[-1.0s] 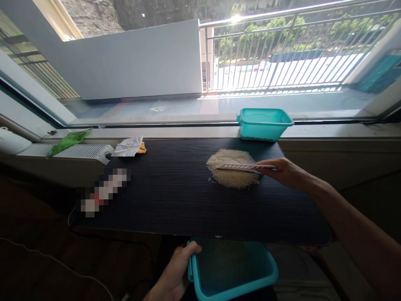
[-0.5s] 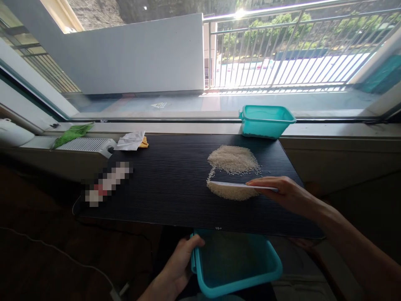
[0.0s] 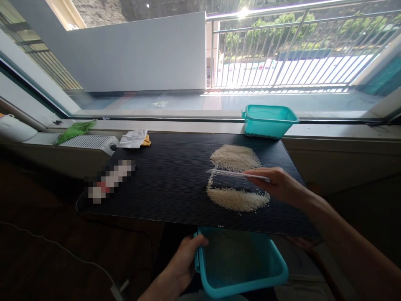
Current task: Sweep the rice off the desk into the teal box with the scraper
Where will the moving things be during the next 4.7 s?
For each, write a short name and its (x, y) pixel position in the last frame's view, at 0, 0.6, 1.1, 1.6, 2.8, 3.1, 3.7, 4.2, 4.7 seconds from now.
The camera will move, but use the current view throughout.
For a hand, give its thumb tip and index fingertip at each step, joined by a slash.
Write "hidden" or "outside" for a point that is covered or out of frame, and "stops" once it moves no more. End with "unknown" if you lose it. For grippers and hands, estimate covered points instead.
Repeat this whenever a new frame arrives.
white slotted plastic scraper: (238, 177) (226, 194) (256, 197) (299, 209) (333, 235) (339, 238) (334, 250) (335, 257) (314, 245)
teal plastic box: (242, 259) (242, 259) (252, 262) (278, 270) (280, 275) (280, 276) (280, 276) (277, 275) (270, 273)
pile of white rice: (237, 199) (228, 202) (233, 201) (231, 200) stops
left hand: (207, 240)/(206, 239) (209, 240)/(208, 237) (218, 240)/(216, 239) (239, 244)/(238, 242) (241, 247)/(240, 245) (240, 246)/(239, 246) (240, 246)/(239, 246) (237, 247)/(237, 246) (233, 247)/(229, 246)
right hand: (247, 178)/(239, 176) (239, 194)/(228, 192) (272, 198)/(259, 193) (322, 216)/(301, 207) (366, 252)/(334, 237) (371, 252)/(339, 236) (368, 262)/(338, 248) (359, 260)/(334, 251) (335, 254)/(313, 246)

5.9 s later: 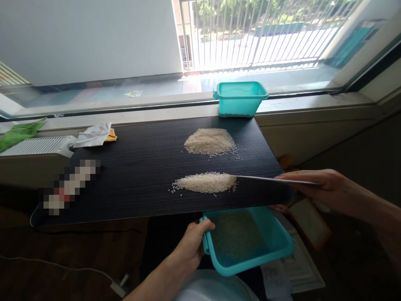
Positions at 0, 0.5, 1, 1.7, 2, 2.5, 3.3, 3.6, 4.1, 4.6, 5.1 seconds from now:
white slotted plastic scraper: (273, 181) (293, 204) (275, 173) (287, 204) (281, 208) (268, 179) (281, 205) (253, 170) (272, 201) (283, 212) (252, 170)
right hand: (288, 186)/(275, 182) (313, 212)/(293, 204) (290, 180)/(276, 175) (303, 211)/(285, 205) (298, 209)/(281, 205) (280, 183)/(267, 180) (296, 208)/(280, 205) (268, 175)/(257, 172) (288, 205)/(271, 199) (300, 216)/(281, 213) (266, 175)/(256, 174)

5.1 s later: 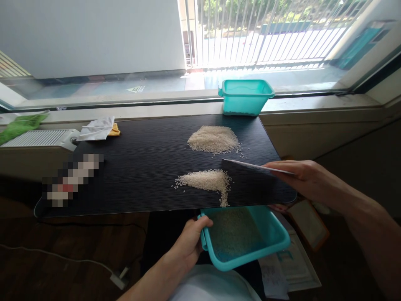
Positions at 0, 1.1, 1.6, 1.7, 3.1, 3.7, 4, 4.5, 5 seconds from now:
white slotted plastic scraper: (257, 169) (255, 198) (253, 203) (263, 211) (266, 191) (256, 172) (261, 183) (274, 212) (256, 178)
teal plastic box: (244, 236) (241, 235) (239, 236) (239, 236) (238, 234) (239, 234) (237, 233) (236, 233) (234, 233)
left hand: (213, 221)/(210, 221) (211, 221)/(209, 220) (209, 221)/(208, 220) (208, 221)/(208, 219) (209, 220)/(206, 221) (208, 221)/(204, 221) (206, 220)/(205, 219) stops
right hand: (271, 174)/(260, 172) (278, 205)/(259, 198) (277, 210)/(258, 203) (282, 213)/(262, 207) (284, 198)/(271, 194) (270, 177)/(258, 174) (273, 188)/(261, 184) (293, 216)/(272, 210) (268, 181)/(257, 179)

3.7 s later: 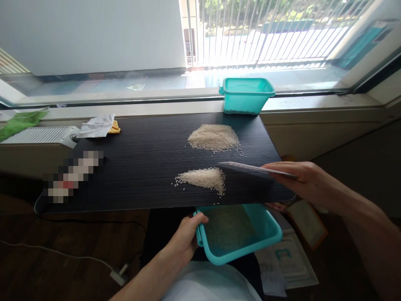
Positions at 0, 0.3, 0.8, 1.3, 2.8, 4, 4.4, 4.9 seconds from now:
white slotted plastic scraper: (256, 171) (261, 181) (273, 210) (256, 176) (261, 214) (258, 192) (247, 178) (260, 219)
teal plastic box: (238, 232) (236, 231) (235, 231) (233, 230) (228, 230) (221, 228) stops
left hand: (207, 218)/(204, 219) (205, 218)/(205, 217) (204, 218)/(205, 216) (202, 218)/(203, 216) (199, 216)/(195, 217) (192, 214)/(191, 215) stops
right hand: (270, 175)/(258, 172) (273, 186)/(261, 182) (292, 214)/(272, 208) (268, 179)/(257, 177) (282, 219)/(262, 215) (270, 199)/(256, 192) (257, 182)/(248, 180) (275, 228)/(257, 222)

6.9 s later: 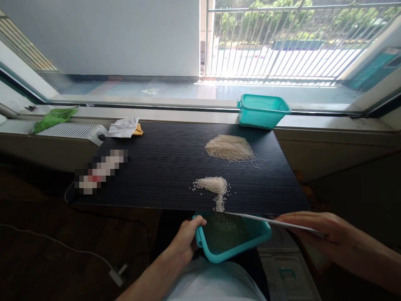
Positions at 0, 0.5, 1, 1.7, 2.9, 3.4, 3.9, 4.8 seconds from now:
white slotted plastic scraper: (276, 223) (264, 194) (266, 202) (268, 215) (251, 177) (264, 211) (249, 181) (259, 196)
right hand: (287, 228)/(271, 222) (277, 199)/(266, 196) unknown

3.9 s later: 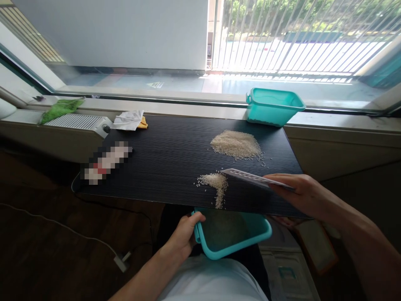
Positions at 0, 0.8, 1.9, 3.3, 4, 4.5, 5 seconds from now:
white slotted plastic scraper: (257, 180) (267, 196) (242, 167) (243, 174) (262, 213) (263, 211) (238, 172)
teal plastic box: (233, 232) (231, 233) (228, 233) (227, 234) (225, 233) (224, 231) (215, 228)
pile of white rice: (216, 182) (216, 182) (216, 182) (216, 182) (208, 187) stops
left hand: (206, 216)/(201, 218) (204, 217)/(199, 218) (200, 219)/(197, 219) (201, 219)/(196, 219) (200, 218)/(195, 220) (199, 217)/(195, 219) (193, 215)/(188, 216)
right hand: (269, 186)/(259, 184) (278, 201)/(267, 197) (256, 170)/(248, 169) (257, 177)/(249, 176) (274, 217)/(259, 213) (273, 217)/(260, 215) (251, 176)/(244, 175)

